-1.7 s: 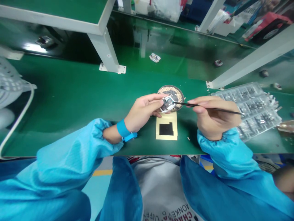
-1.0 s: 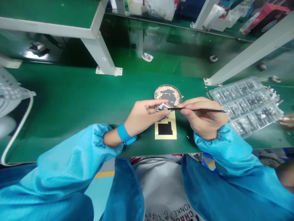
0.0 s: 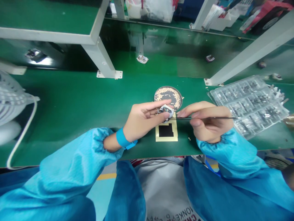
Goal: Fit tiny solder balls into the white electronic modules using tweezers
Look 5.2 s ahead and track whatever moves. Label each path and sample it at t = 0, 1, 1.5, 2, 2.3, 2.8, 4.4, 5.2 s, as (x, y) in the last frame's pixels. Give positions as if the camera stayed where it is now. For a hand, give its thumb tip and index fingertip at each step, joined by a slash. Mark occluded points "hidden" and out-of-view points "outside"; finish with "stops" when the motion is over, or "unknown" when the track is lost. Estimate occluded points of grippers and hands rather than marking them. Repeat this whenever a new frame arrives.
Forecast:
black tweezers: (204, 118) (223, 126) (190, 105) (189, 108) (197, 106) (200, 111) (242, 127) (245, 131)
white electronic module: (166, 112) (171, 113) (167, 108) (168, 109) (173, 107) (179, 110) (160, 110) (160, 111)
left hand: (171, 116)/(171, 101) (172, 117)/(176, 100) (165, 106)/(169, 95) (166, 107)/(171, 98) (166, 104)/(170, 99) (162, 112)/(163, 109) (164, 119)/(171, 113) (166, 123)/(168, 112)
right hand: (190, 120)/(196, 120) (205, 130)/(209, 129) (178, 107)/(178, 108) (173, 111)/(176, 112) (179, 107)/(182, 110) (184, 111)/(188, 112) (216, 133)/(221, 129) (221, 134)/(221, 129)

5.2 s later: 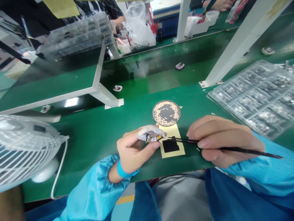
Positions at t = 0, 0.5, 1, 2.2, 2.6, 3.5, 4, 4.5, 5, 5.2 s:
black tweezers: (224, 147) (223, 144) (216, 134) (217, 138) (216, 140) (216, 140) (216, 141) (216, 141) (217, 141) (220, 141)
white electronic module: (152, 133) (153, 136) (153, 142) (155, 145) (155, 144) (155, 144) (155, 143) (154, 143) (154, 143) (151, 138)
left hand: (160, 143)/(159, 133) (163, 149)/(157, 127) (170, 157)/(158, 130) (172, 160)/(161, 132) (171, 161)/(161, 131) (172, 161)/(161, 132) (173, 157)/(160, 132) (172, 158)/(159, 132) (172, 158)/(159, 132) (168, 155)/(157, 127)
right hand: (202, 153)/(201, 148) (203, 148)/(201, 147) (196, 140)/(199, 140) (199, 148)/(200, 143) (197, 149)/(198, 146) (196, 150)/(197, 147) (196, 151)/(197, 147) (196, 151)/(198, 146) (197, 150)/(196, 145) (200, 150)/(202, 144)

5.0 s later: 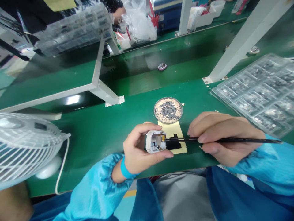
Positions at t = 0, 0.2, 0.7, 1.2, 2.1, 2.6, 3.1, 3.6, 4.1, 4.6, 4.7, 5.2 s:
black tweezers: (224, 140) (227, 140) (233, 136) (213, 132) (193, 127) (195, 130) (196, 132) (197, 133) (196, 131) (195, 131) (195, 131) (193, 130)
white electronic module: (156, 142) (153, 136) (152, 130) (159, 136) (170, 139) (170, 138) (171, 139) (172, 140) (170, 137) stops
left hand: (174, 157)/(161, 130) (170, 153)/(159, 125) (163, 148)/(160, 121) (174, 156)/(165, 126) (156, 131)/(168, 157) (153, 128)/(172, 148) (153, 129)/(171, 145) (156, 129)/(172, 143) (152, 127)/(171, 145) (153, 127)/(170, 144) (153, 127)/(170, 145) (152, 126)/(169, 142)
right hand: (202, 149)/(201, 145) (205, 150)/(207, 143) (209, 144)/(212, 138) unknown

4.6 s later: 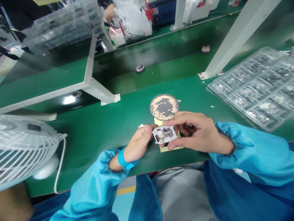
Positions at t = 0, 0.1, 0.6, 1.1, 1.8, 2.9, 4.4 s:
black tweezers: (189, 127) (189, 127) (187, 126) (180, 128) (183, 116) (182, 114) hidden
white electronic module: (164, 134) (165, 134) (164, 134) (164, 124) (165, 117) (164, 116) (171, 101)
left hand: (147, 125)/(166, 141) (148, 125)/(166, 141) (147, 123)/(165, 139) (164, 124)/(163, 124) (159, 123)/(160, 122) (158, 122)/(160, 122) (161, 133)/(165, 118)
right hand: (167, 148)/(163, 127) (167, 148)/(163, 127) (166, 147)/(164, 125) (166, 132)/(162, 120) (165, 128)/(166, 112) (165, 127)/(165, 110) (171, 110)/(169, 94)

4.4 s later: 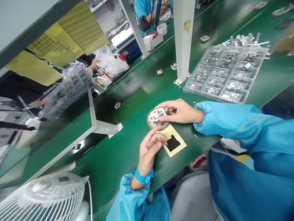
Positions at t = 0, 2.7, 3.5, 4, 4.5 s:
white electronic module: (159, 114) (263, 21) (264, 22) (261, 25) hidden
left hand: (161, 141)/(161, 128) (144, 124)/(137, 120) (145, 124)/(139, 121) (146, 125)/(143, 124) (146, 125)/(143, 123)
right hand: (161, 121)/(156, 109) (262, 13)/(263, 17) (264, 16)/(265, 17) (263, 16)/(263, 19) unknown

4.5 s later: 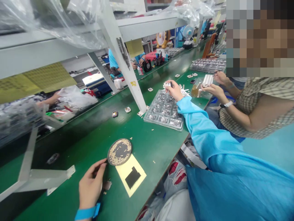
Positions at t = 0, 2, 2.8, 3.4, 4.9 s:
white electronic module: hidden (127, 146) (119, 158) (117, 164) (113, 167)
left hand: (105, 163)/(104, 160) (30, 189)/(24, 193) (118, 164)/(117, 152) (118, 166)/(117, 158) (106, 165)/(113, 159)

